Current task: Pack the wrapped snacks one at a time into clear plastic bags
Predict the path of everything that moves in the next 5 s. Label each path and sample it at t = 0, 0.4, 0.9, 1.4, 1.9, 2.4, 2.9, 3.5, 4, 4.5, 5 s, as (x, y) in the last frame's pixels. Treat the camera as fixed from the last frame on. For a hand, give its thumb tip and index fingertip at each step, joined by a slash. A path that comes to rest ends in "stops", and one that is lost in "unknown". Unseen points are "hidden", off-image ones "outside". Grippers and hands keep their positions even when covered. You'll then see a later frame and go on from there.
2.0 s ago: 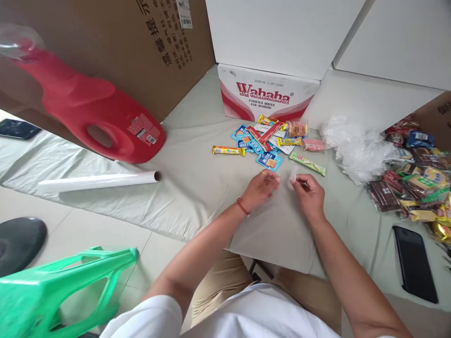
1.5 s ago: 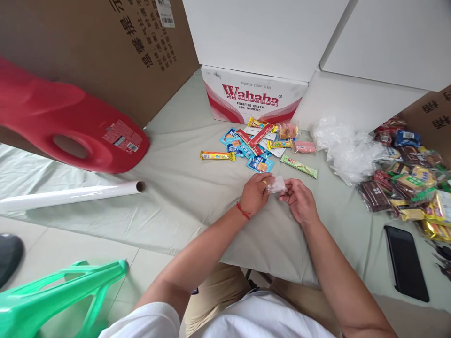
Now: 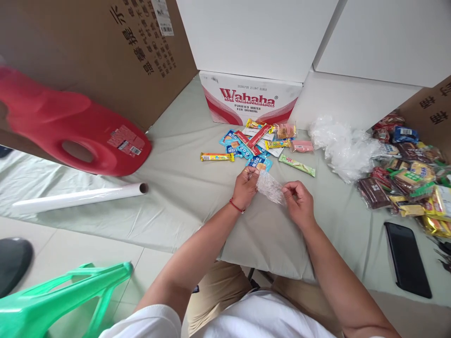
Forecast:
clear plastic wrap sheet: (271, 188) (280, 184) (274, 191) (278, 189) (283, 190) (280, 194) (274, 192) (280, 196) (275, 206) (268, 207) (270, 202)
left hand: (262, 169)/(257, 174) (274, 181)/(265, 172) (270, 180)/(267, 181) (274, 182)/(268, 183) (267, 174)/(264, 176) (267, 174)/(262, 182) (251, 166)/(250, 176) (248, 163)/(246, 171) (258, 172)/(251, 180) stops
right hand: (281, 191)/(280, 190) (282, 189)/(281, 190) (296, 185)/(298, 187) (296, 181)/(297, 184) (300, 179)/(300, 182) (301, 179)/(297, 184) (300, 180)/(294, 182) (332, 190)/(328, 189) (309, 216)/(308, 199) (295, 219)/(292, 218) (276, 214)/(274, 208)

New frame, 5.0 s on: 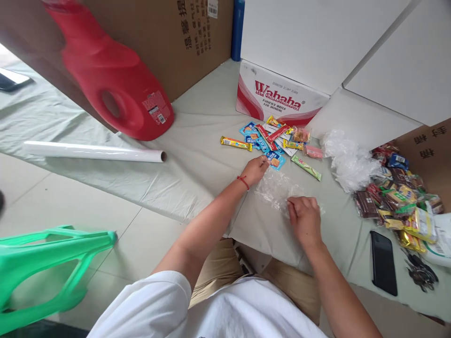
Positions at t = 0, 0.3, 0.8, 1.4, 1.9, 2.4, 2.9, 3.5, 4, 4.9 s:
clear plastic wrap sheet: (280, 192) (281, 195) (303, 194) (297, 223) (293, 219) (295, 220) (306, 216) (290, 213) stops
green snack stick packet: (307, 167) (307, 167) (307, 167) (307, 167) (307, 167) (307, 167) (307, 167) (303, 169) (297, 144) (273, 127)
red snack stick packet: (278, 133) (278, 133) (278, 133) (278, 133) (278, 133) (278, 133) (278, 133) (278, 133) (278, 133) (268, 132)
left hand: (272, 162)/(265, 168) (273, 159)/(264, 166) (278, 190)/(270, 193) (278, 192)/(276, 203) (270, 188)/(271, 204) (265, 190)/(269, 188) (284, 189)/(283, 177) stops
right hand: (284, 203)/(282, 199) (306, 212)/(303, 211) (318, 211)/(316, 211) (327, 231)/(323, 227) (311, 195)/(307, 197) (310, 204)/(305, 209) (346, 208)/(343, 206) (305, 170)/(306, 169) (292, 149)/(290, 144) (263, 133)/(272, 132)

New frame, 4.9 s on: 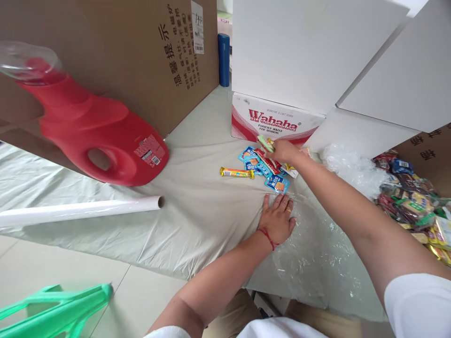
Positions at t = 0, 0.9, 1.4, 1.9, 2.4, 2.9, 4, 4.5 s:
clear plastic wrap sheet: (314, 249) (314, 249) (314, 249) (314, 249) (314, 249) (314, 249) (321, 241) (322, 241)
green snack stick packet: (275, 149) (304, 225) (300, 223) (302, 222) (309, 227) (304, 230) (325, 231) (315, 229)
red snack stick packet: (271, 156) (300, 230) (296, 229) (300, 228) (308, 232) (302, 234) (321, 233) (311, 233)
red snack stick packet: (267, 161) (301, 228) (298, 227) (301, 226) (309, 224) (300, 223) (321, 223) (312, 222)
left hand: (297, 218)/(294, 202) (282, 204)/(289, 189) (280, 203)/(287, 191) (284, 209)/(290, 198) (293, 222)/(290, 199) (289, 236)/(288, 199) (315, 230)/(311, 232) (281, 229)/(292, 218)
right hand: (266, 157)/(275, 154) (312, 239)/(309, 232) (302, 238)/(301, 222) (310, 234)/(304, 222) (321, 236)/(313, 226) (315, 236)/(305, 225) (344, 281)/(335, 273) (357, 251)/(351, 252)

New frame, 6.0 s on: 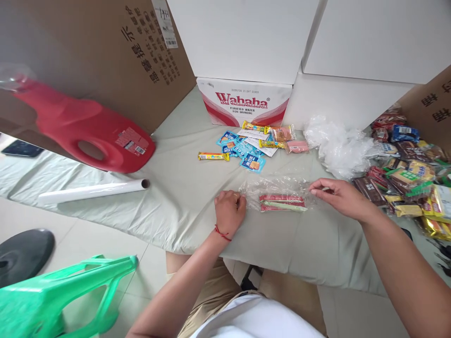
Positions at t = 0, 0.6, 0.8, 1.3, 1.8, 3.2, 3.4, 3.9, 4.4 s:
clear plastic wrap sheet: (280, 195) (278, 192) (282, 191) (280, 190) (276, 194) (275, 206) (274, 205) (283, 203) (279, 206)
green snack stick packet: (283, 206) (283, 206) (274, 201) (279, 202) (283, 202) (271, 208) (271, 206) (282, 205) (281, 208)
red snack stick packet: (282, 198) (282, 198) (282, 198) (282, 197) (282, 196) (270, 199) (270, 197) (280, 196) (280, 198)
left hand: (242, 196)/(241, 207) (240, 202)/(241, 208) (238, 202)/(239, 209) (277, 221)/(284, 208) (265, 204)/(265, 195) (253, 209)/(248, 211) (246, 205)/(246, 206) (265, 203)/(268, 195) (268, 206)/(256, 197)
right hand: (311, 191)/(309, 195) (307, 188)/(293, 182) (274, 206)/(265, 197) (271, 209)/(261, 196) (274, 176)/(270, 165) (285, 212)/(276, 204) (286, 206)/(282, 199) (307, 192)/(306, 191) (295, 199)/(296, 200)

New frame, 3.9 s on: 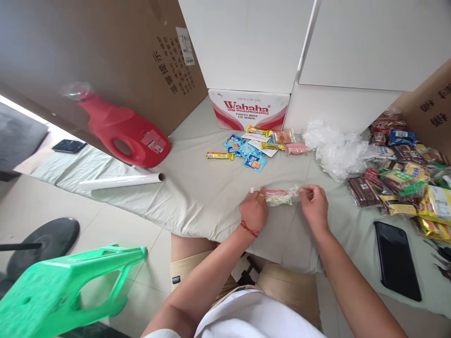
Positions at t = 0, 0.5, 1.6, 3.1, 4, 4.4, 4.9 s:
clear plastic wrap sheet: (278, 196) (274, 199) (279, 206) (369, 186) stops
green snack stick packet: (278, 199) (276, 202) (281, 204) (369, 186) stops
clear plastic wrap sheet: hidden hidden hidden (312, 136) (270, 184) (270, 184) (257, 179)
left hand: (263, 197)/(266, 191) (266, 200)/(255, 191) (271, 239)/(278, 226) (218, 215)/(222, 214) (259, 176)/(257, 180) (262, 177)/(257, 179) (246, 166)/(243, 172)
right hand: (301, 188)/(301, 188) (291, 194)/(292, 196) (283, 204)/(283, 200) (315, 145)/(309, 145) (284, 183)/(287, 182) (273, 190)/(276, 180) (258, 205)/(255, 208)

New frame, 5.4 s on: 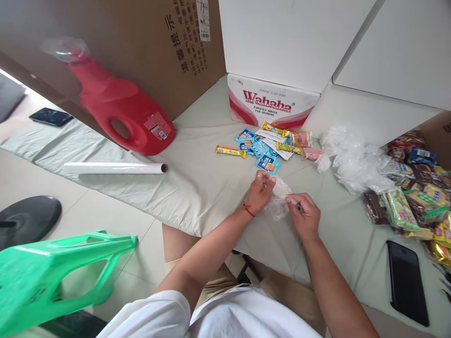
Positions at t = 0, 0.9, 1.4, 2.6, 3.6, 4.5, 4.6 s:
clear plastic wrap sheet: (279, 197) (288, 196) (297, 213) (289, 224) (289, 228) (282, 227) (279, 219)
left hand: (277, 178)/(269, 179) (274, 176)/(268, 179) (279, 220)/(286, 208) (284, 191)/(278, 193) (282, 204)/(278, 210) (253, 198)/(245, 195) (248, 192)/(240, 187)
right hand: (286, 201)/(284, 198) (331, 191)/(333, 190) (329, 195)/(329, 191) (327, 195)/(334, 188) (308, 215)/(309, 214) (317, 209)/(317, 209) (314, 204)/(314, 206)

